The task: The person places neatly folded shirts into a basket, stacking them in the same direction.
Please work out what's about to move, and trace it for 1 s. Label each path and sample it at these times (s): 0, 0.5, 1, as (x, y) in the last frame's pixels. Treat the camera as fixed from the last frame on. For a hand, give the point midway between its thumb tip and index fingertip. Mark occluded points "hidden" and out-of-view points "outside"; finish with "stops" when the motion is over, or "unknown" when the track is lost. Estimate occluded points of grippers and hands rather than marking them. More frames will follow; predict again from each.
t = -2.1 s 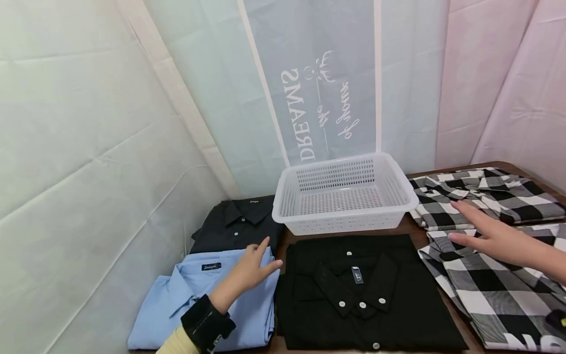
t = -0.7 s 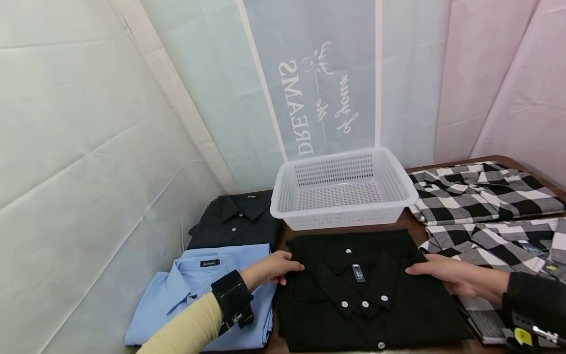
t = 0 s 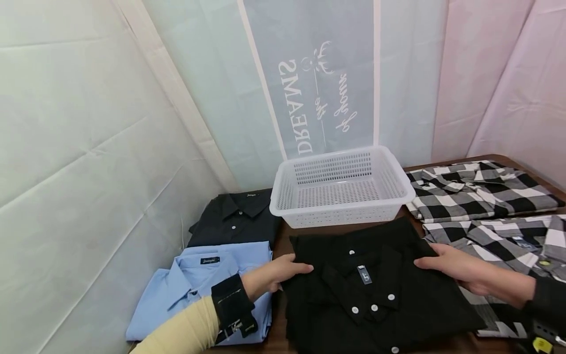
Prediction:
right hand: (422, 262) (429, 261) (434, 250)

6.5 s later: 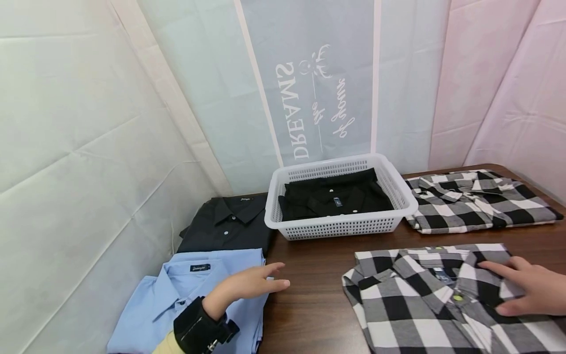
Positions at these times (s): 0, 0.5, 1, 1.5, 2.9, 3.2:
checkered shirt with white lettering: (449, 301) (379, 297) (369, 295) (370, 295) (365, 287) (358, 237)
left hand: (291, 278) (298, 284) (289, 278) (302, 289) (308, 263) (294, 218)
right hand: (493, 291) (410, 278) (433, 245) (438, 271) unknown

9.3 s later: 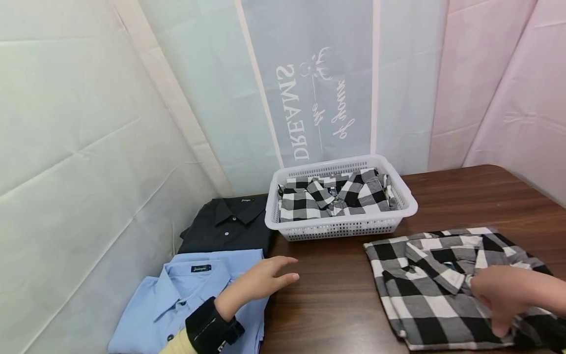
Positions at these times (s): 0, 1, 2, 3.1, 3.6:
black and white checkered shirt: (464, 287) (377, 289) (379, 288) (373, 288) (370, 292)
left hand: (302, 271) (303, 279) (309, 290) (320, 285) (305, 274)
right hand: (509, 324) (395, 294) (447, 278) (419, 278) (410, 270)

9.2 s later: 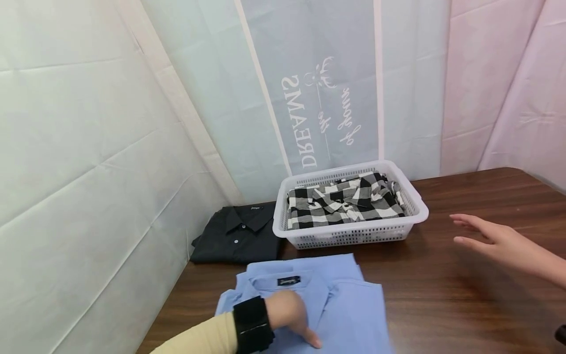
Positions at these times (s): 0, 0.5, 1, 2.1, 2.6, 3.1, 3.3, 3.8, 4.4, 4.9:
light blue shirt: (300, 313) (358, 305) (366, 302) (366, 304) (367, 307) (371, 308) (371, 309) (375, 312) (359, 228) hidden
left hand: (309, 335) (367, 320) (365, 313) (295, 300) (303, 301) (309, 293) (308, 292) (311, 287) (300, 201) unknown
right hand: (463, 230) (462, 237) (441, 244) (448, 282) unknown

